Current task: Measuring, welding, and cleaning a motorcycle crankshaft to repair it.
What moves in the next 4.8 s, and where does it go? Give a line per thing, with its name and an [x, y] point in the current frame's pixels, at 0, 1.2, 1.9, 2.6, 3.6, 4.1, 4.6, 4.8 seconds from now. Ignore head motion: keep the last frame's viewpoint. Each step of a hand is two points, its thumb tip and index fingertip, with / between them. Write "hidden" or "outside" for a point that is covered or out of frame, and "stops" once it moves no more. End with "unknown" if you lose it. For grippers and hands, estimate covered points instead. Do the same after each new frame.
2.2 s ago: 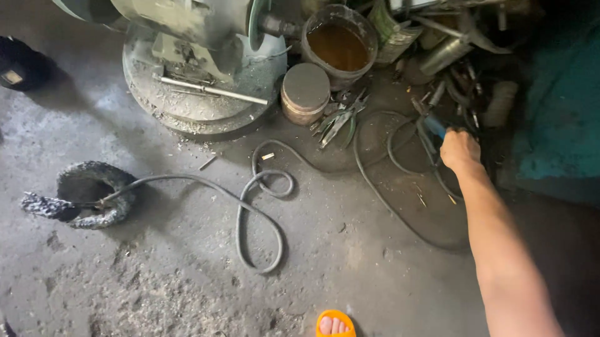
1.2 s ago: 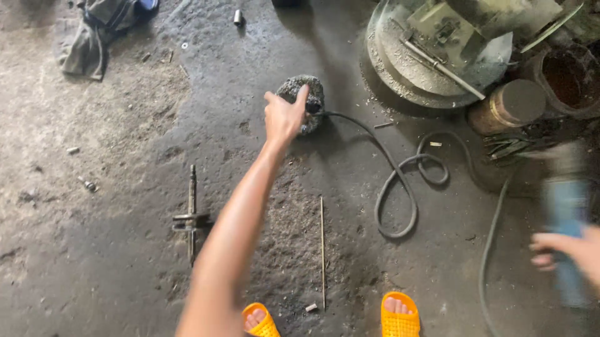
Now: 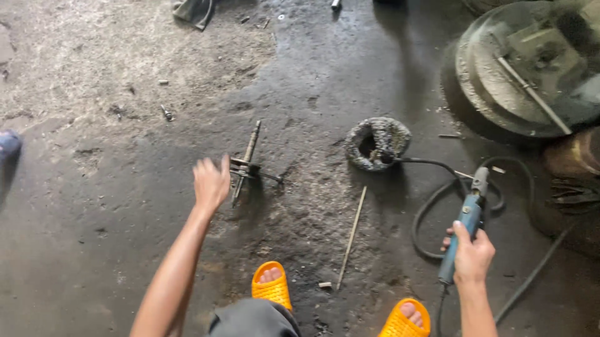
blue electrode holder: [466, 223] [459, 207] [419, 184] [413, 222] [417, 190] [417, 195] stops
motorcycle crankshaft: [245, 168] [354, 149] [356, 144] [357, 144] [357, 144] [354, 144] [350, 146] [348, 146]
left hand: [227, 159]/[214, 168] [350, 178]/[331, 159] [360, 169]/[334, 171] [359, 173]/[329, 168] [360, 171]/[330, 167] [362, 173]/[333, 170] [343, 163]/[333, 158] [341, 172]/[334, 163]
right hand: [458, 226]/[459, 228] [445, 211]/[449, 219] [410, 188]/[407, 197] [404, 228]/[416, 234] [413, 189]/[409, 197] stops

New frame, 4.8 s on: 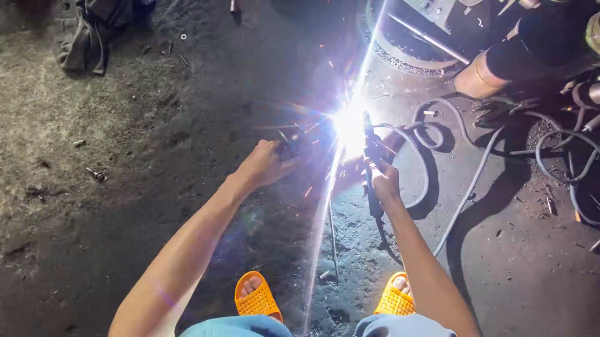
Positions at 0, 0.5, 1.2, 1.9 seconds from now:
blue electrode holder: [372, 164] [397, 149] [386, 152] [547, 243]
left hand: [297, 166]/[288, 161] [310, 169]/[284, 173] [298, 167]/[294, 165] [295, 170]/[280, 173]
right hand: [370, 160]/[366, 165] [385, 152]/[391, 154] [375, 168]/[381, 162] [552, 259]/[561, 251]

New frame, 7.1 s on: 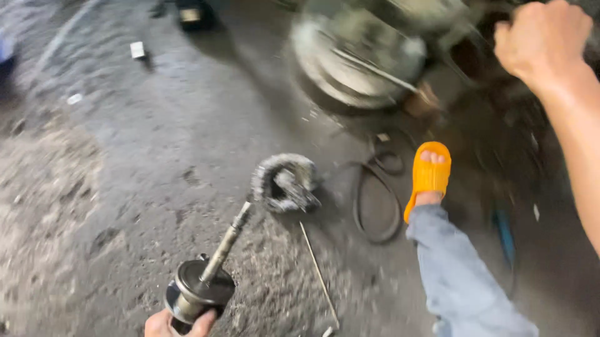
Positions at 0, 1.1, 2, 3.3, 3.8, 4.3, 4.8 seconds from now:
blue electrode holder: [504, 234] hidden [368, 199] [341, 198] [370, 200] [359, 205] [354, 204]
motorcycle crankshaft: [204, 283] [263, 201] [271, 211] [266, 204] [276, 214] stops
left hand: [207, 320]/[201, 300] [273, 227]/[254, 237] [286, 230]/[260, 246] [271, 213]/[263, 226] [293, 237]/[266, 252] [291, 235]/[269, 245] [294, 236]/[268, 253]

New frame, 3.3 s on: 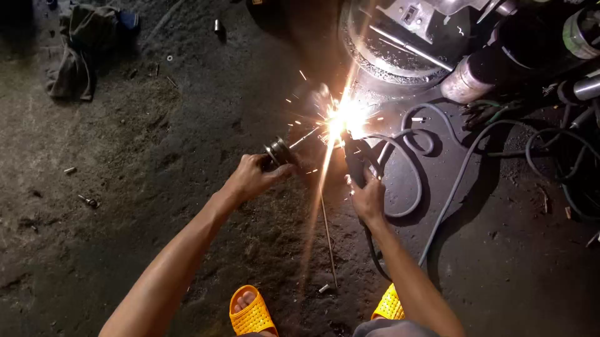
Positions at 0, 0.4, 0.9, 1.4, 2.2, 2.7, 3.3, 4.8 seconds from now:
blue electrode holder: [356, 168] [376, 165] [362, 164] stops
left hand: [287, 160]/[278, 170] [295, 173]/[272, 184] [293, 171]/[277, 180] [295, 171]/[272, 183] [287, 168]/[279, 177] [293, 174]/[271, 186] [288, 164]/[269, 184] [284, 175]/[270, 187]
right hand: [374, 179]/[367, 164] [363, 177]/[367, 175] [352, 179]/[362, 170] [348, 179]/[363, 170] [355, 185]/[358, 184] [352, 175]/[360, 178] [347, 179]/[360, 171] [349, 173]/[365, 163]

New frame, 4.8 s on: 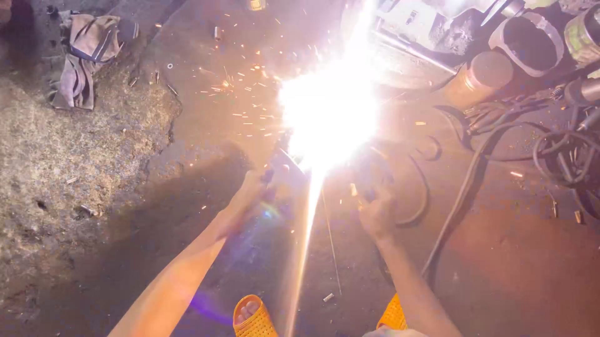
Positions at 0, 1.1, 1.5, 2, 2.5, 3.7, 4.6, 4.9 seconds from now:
left hand: [287, 186]/[273, 198] [290, 171]/[280, 195] [288, 171]/[276, 197] [278, 165]/[271, 195] [280, 165]/[277, 195] [287, 175]/[279, 195] [281, 165]/[272, 196] [281, 166]/[273, 198]
right hand: [354, 182]/[370, 172] [352, 188]/[361, 183] [351, 183]/[356, 189] [349, 185]/[357, 191] [358, 185]/[364, 182] [350, 181]/[367, 174] [351, 184]/[357, 186] [352, 186]/[361, 192]

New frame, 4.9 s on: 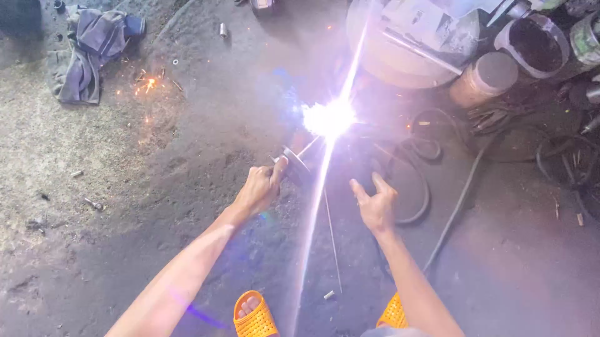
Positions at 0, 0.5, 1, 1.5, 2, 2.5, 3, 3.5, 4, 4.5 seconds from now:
left hand: [284, 162]/[275, 193] [302, 176]/[282, 194] [294, 166]/[275, 195] [304, 168]/[291, 188] [300, 166]/[280, 193] [293, 167]/[280, 191] [306, 174]/[287, 191] [298, 165]/[280, 192] [300, 173]/[287, 192] [298, 163]/[280, 193]
right hand: [354, 183]/[364, 189] [354, 178]/[358, 184] [352, 180]/[358, 178] [373, 179]/[372, 176] [355, 176]/[359, 177] [352, 177]/[369, 168] [356, 175]/[360, 181] [353, 178]/[360, 179] [364, 176]/[364, 174] [352, 176]/[357, 179]

